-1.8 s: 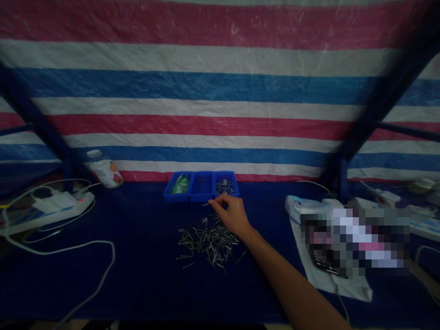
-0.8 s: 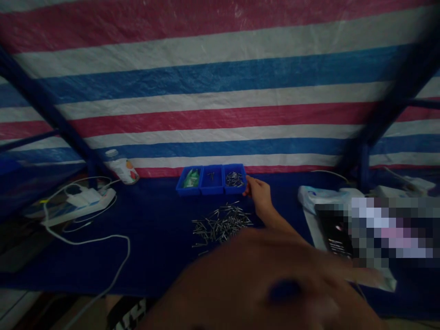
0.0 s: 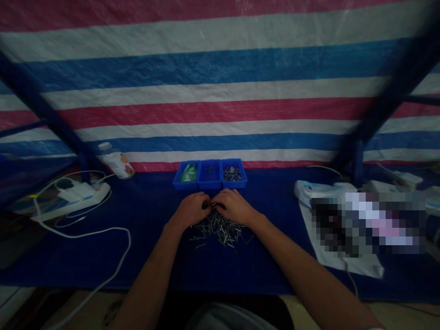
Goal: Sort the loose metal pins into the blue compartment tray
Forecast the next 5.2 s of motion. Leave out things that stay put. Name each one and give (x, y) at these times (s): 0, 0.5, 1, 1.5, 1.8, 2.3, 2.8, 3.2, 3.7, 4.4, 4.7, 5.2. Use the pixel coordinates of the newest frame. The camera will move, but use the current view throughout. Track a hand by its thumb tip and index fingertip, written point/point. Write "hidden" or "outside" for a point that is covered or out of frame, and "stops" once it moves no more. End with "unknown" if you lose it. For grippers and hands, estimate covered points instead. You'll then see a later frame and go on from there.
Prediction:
metal pin: hidden (213, 195) (215, 189) (230, 175) (237, 180) hidden hidden hidden hidden hidden hidden hidden
metal pin: hidden hidden hidden hidden hidden hidden (215, 198) (214, 197) (216, 191) (215, 194) (223, 186) (239, 175)
left hand: (209, 206)/(210, 207) (213, 194)/(215, 187) (212, 192)/(214, 187) (213, 206)/(214, 203) (213, 205)/(211, 206) (211, 207)/(212, 209) (210, 199)/(210, 202) (210, 199)/(211, 201) (211, 194)/(212, 195) (215, 195)/(214, 200) (214, 195)/(213, 198) (215, 200)/(215, 199)
right hand: (218, 206)/(210, 205) (216, 199)/(214, 198) (222, 193)/(215, 190) (233, 173)/(234, 175) (240, 170)/(241, 180) (236, 174)/(234, 182) (219, 193)/(218, 195) (216, 195)/(215, 200) (219, 190)/(219, 190) (219, 198)/(213, 196) (224, 183)/(222, 179) (240, 172)/(242, 180)

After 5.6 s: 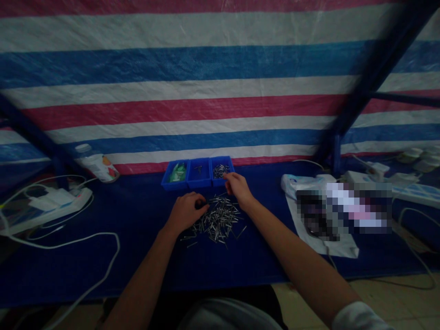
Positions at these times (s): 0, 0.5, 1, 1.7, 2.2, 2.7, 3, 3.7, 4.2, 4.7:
metal pin: hidden hidden (204, 191) (226, 171) hidden hidden hidden hidden hidden hidden
left hand: (207, 204)/(205, 203) (198, 201)/(200, 201) (200, 194)/(202, 193) (207, 200)/(211, 200) (209, 203)/(214, 201) (209, 202)/(215, 202) (206, 199)/(212, 201) (201, 194)/(199, 196) stops
right hand: (223, 172)/(224, 180) (207, 194)/(206, 189) (206, 188)/(212, 199) (226, 168)/(229, 179) (220, 175)/(218, 181) (305, 221)/(309, 208) (270, 202)/(273, 189) (207, 197)/(202, 195) (206, 198)/(200, 194) (207, 190)/(201, 186)

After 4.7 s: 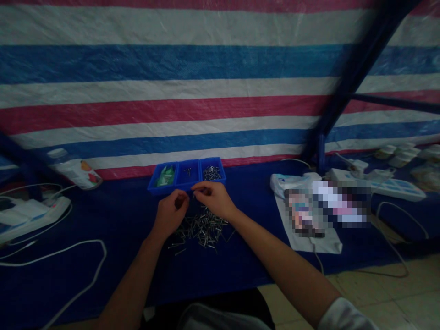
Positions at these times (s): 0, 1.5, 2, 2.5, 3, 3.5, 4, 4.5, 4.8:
metal pin: hidden hidden hidden (188, 196) (195, 189) (212, 172) hidden hidden hidden
left hand: (189, 198)/(188, 198) (195, 205)/(198, 204) (194, 205)/(196, 207) (193, 199)/(191, 203) (189, 194)/(188, 200) (189, 196)/(189, 198) (191, 197)/(191, 199) (197, 212)/(199, 212) (197, 209)/(198, 211)
right hand: (195, 194)/(189, 190) (202, 205)/(200, 201) (201, 205)/(199, 205) (194, 203)/(186, 197) (198, 189)/(191, 185) (213, 171)/(215, 178) (211, 175)/(211, 180) (204, 202)/(204, 201) (203, 203)/(203, 203)

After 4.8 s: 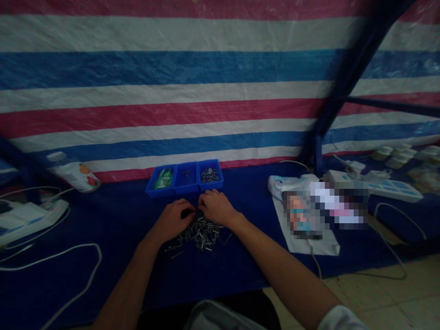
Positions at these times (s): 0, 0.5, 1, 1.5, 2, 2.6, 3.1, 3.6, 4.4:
metal pin: hidden (191, 199) (186, 197) (199, 181) (215, 174) hidden hidden hidden hidden
metal pin: hidden hidden hidden hidden hidden hidden hidden (194, 204) (212, 174)
left hand: (194, 212)/(196, 213) (189, 200)/(190, 202) (190, 200)/(188, 205) (190, 200)/(189, 202) (192, 202)/(192, 204) (194, 209)/(196, 211) (194, 208)/(196, 209) stops
right hand: (201, 205)/(201, 206) (195, 196)/(196, 199) (194, 203)/(184, 199) (202, 179)/(202, 179) (217, 170)/(219, 181) (198, 213)/(197, 208) (201, 207)/(196, 209) (202, 204)/(195, 207) (214, 170)/(217, 180)

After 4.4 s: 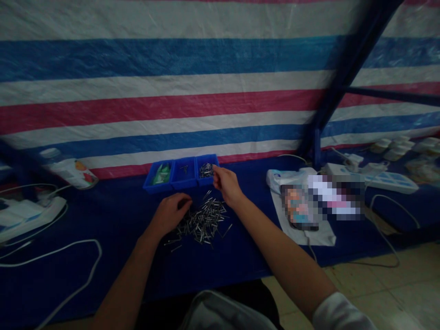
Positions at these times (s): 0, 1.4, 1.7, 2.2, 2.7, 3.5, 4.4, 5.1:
metal pin: hidden hidden hidden hidden hidden (185, 192) (199, 183) hidden
left hand: (191, 201)/(192, 201) (188, 201)/(192, 201) (187, 200)/(191, 200) (185, 198)/(190, 198) (185, 198)/(190, 198) (188, 195)/(187, 195) (180, 190)/(182, 190) (189, 197)/(192, 188)
right hand: (212, 164)/(215, 174) (189, 212)/(192, 207) (193, 209)/(193, 210) (189, 208)/(192, 210) (191, 212)/(192, 212) (185, 192)/(187, 195) (199, 176)/(204, 186) (226, 182)/(228, 184)

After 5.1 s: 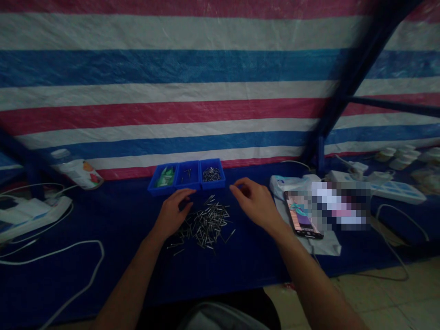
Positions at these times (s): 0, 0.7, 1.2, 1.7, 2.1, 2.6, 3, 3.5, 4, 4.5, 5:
metal pin: hidden hidden hidden hidden hidden hidden hidden (193, 192) (189, 190) (190, 190) (196, 178)
left hand: (193, 201)/(196, 192) (194, 211)/(201, 205) (191, 204)/(196, 201) (190, 200)/(193, 198) (189, 200)/(191, 198) (189, 199)/(191, 198) (190, 199)/(193, 198) (191, 199)/(192, 193) (185, 194)/(187, 200) (186, 194)/(186, 197) (183, 194)/(185, 192)
right hand: (230, 187)/(232, 189) (211, 205)/(207, 208) (200, 200)/(198, 200) (205, 201)/(201, 205) (202, 200)/(197, 200) (206, 200)/(200, 199) (204, 200)/(199, 200) (200, 191)/(192, 192) (193, 183)/(196, 189) (192, 184)/(197, 197) (201, 178)/(201, 176)

